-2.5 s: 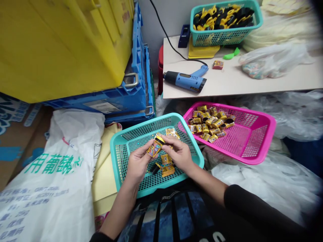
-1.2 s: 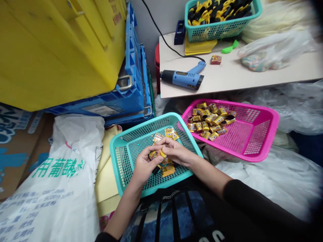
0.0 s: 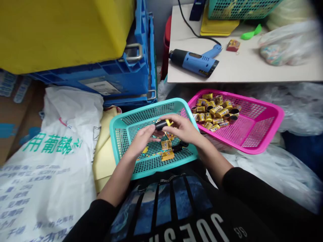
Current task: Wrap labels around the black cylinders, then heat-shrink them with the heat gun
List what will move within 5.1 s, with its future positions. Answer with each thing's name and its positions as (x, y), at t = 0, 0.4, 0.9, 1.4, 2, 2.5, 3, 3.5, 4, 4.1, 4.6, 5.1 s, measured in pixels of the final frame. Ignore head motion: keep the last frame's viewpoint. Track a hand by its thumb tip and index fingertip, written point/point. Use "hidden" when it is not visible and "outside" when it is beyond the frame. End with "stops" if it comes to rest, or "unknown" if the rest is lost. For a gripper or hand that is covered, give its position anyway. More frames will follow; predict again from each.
black cylinder with yellow cap: (163, 124) (187, 115) (188, 118) (194, 128) (189, 123) (187, 132) (181, 132) (178, 125) (179, 117) (174, 122) (172, 124) (167, 125)
yellow printed label sleeve: hidden hidden (157, 136) (157, 135) (167, 135) (167, 138) (166, 130) (163, 124) (158, 129) (158, 129) (159, 127) (156, 127)
left hand: (158, 129)/(162, 131) (164, 145)/(164, 145) (157, 137)/(157, 138) (159, 134)/(159, 136) (164, 136)/(159, 124) (161, 135)/(160, 123) (164, 130)/(156, 121) (165, 127)/(156, 116) (154, 126)/(153, 123) (154, 125)/(153, 123) (155, 124)/(154, 122) (162, 131)/(157, 120)
right hand: (163, 128)/(159, 120) (185, 119)/(186, 112) (187, 126)/(189, 114) (185, 144)/(183, 119) (180, 129)/(179, 123) (173, 137)/(169, 138) (172, 128)/(166, 132) (165, 124)/(168, 130) (181, 121)/(176, 112) (177, 125)/(173, 118) (172, 128)/(171, 121) (166, 133)/(166, 122)

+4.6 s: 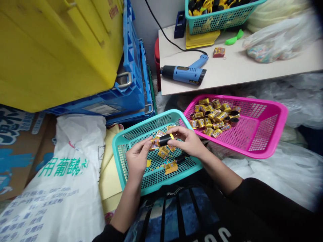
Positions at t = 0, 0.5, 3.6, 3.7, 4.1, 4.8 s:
teal plastic basket: (157, 151) (157, 151) (157, 151) (158, 156) (151, 167) (154, 160)
black cylinder with yellow cap: (180, 159) (180, 159) (180, 159) (182, 163) (168, 148) (178, 152)
orange-yellow label sleeve: (171, 167) (171, 167) (171, 167) (171, 167) (171, 167) (176, 179)
left hand: (150, 140)/(151, 138) (157, 147)/(152, 136) unknown
right hand: (167, 142)/(166, 134) (161, 148)/(161, 137) (178, 154)/(177, 149) (187, 167)/(181, 160) (168, 154)/(167, 145) (177, 151)/(179, 145)

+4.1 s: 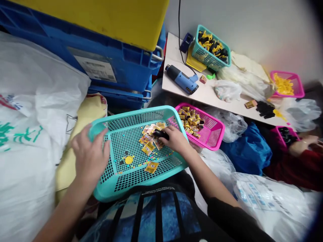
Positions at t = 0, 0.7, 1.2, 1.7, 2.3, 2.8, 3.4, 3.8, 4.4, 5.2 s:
teal plastic basket: (139, 151) (147, 144) stops
black cylinder with yellow cap: (163, 134) (179, 137) (185, 134) (178, 137) (165, 142) (181, 138) (194, 127) (187, 130) (178, 134) (187, 126)
orange-yellow label sleeve: (151, 167) (159, 166) (154, 157) (167, 135) (153, 142) (162, 140) hidden hidden hidden hidden
yellow printed label sleeve: hidden hidden hidden hidden hidden hidden hidden (161, 131) (167, 132) (169, 129)
left hand: (114, 141)/(113, 133) (160, 169)/(158, 175) (160, 156)/(161, 157) (180, 135)/(181, 133) (155, 142)/(158, 138) (160, 139)/(172, 132) (155, 136)/(155, 134) (156, 137)/(159, 135) (165, 132)/(164, 126) (170, 126)/(165, 123)
right hand: (162, 139)/(161, 132) (182, 135)/(177, 132) (183, 129)/(179, 129) (178, 130)/(170, 124) (163, 149)/(156, 133) (180, 136)/(167, 129) (198, 119)/(187, 122) unknown

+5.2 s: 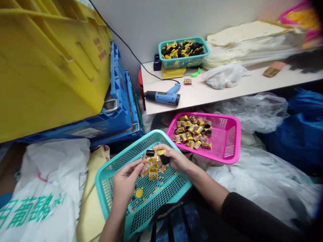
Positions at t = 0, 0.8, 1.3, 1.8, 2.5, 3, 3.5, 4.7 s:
black cylinder with yellow cap: (164, 157) (155, 164) (147, 173) (145, 172) (147, 173) (146, 175) (156, 169) hidden
yellow printed label sleeve: (146, 166) (146, 171) (142, 176) (140, 174) (145, 175) (142, 178) (151, 171) hidden
left hand: (144, 164)/(142, 160) (143, 167)/(146, 163) (152, 177)/(148, 168) (151, 175)/(147, 167) (143, 174)/(147, 164) (154, 179)/(150, 168) (151, 181)/(146, 160) (152, 176)/(157, 167)
right hand: (161, 151)/(155, 153) (156, 163)/(155, 159) (153, 167)/(143, 164) (148, 169)/(144, 166) (153, 165)/(144, 166) (150, 173)/(145, 168) (162, 176)/(159, 161) (164, 171)/(163, 162)

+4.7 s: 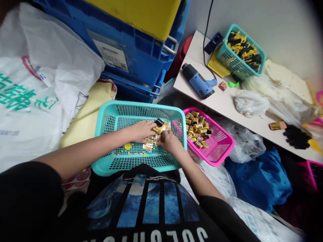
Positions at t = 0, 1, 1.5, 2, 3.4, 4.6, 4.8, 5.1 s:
black cylinder without cap: (159, 123) (159, 123) (159, 123) (159, 123) (136, 125) (135, 142) (133, 139) (142, 121)
round yellow cap: (128, 146) (128, 146) (128, 146) (128, 146) (128, 146) (128, 146) (129, 144) (132, 117)
left hand: (147, 139)/(155, 135) (162, 129)/(164, 131) (151, 144)/(160, 143) (124, 125)/(127, 117) (109, 120)/(105, 106) stops
right hand: (160, 142)/(163, 135) (176, 136)/(172, 137) (163, 148)/(166, 144) (163, 145)/(163, 145) (138, 126)/(135, 123) (133, 142)/(132, 139) (132, 140)/(130, 137) (135, 125)/(135, 120)

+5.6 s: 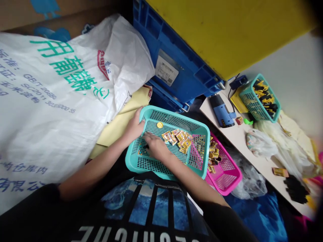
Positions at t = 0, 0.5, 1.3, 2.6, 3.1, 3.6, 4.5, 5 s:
teal plastic basket: (168, 143) (168, 142) (164, 145) (164, 145) (158, 143) (174, 137) (193, 147) (187, 142)
black cylinder without cap: (172, 142) (177, 155) (178, 130) (178, 130) (185, 131) (197, 127) (164, 150) (179, 155)
left hand: (144, 120)/(144, 106) (145, 116)/(144, 104) (150, 151)/(150, 154) (156, 150)/(158, 153) (140, 134)/(136, 131) (149, 124)/(146, 119) (162, 134)/(161, 130) (159, 133)/(157, 131)
right hand: (148, 147)/(142, 141) (172, 156)/(168, 150) (170, 158)/(168, 158) (175, 147)/(176, 137) (174, 138)/(172, 137) (191, 133)/(190, 128) (162, 155)/(161, 145) (180, 158)/(176, 153)

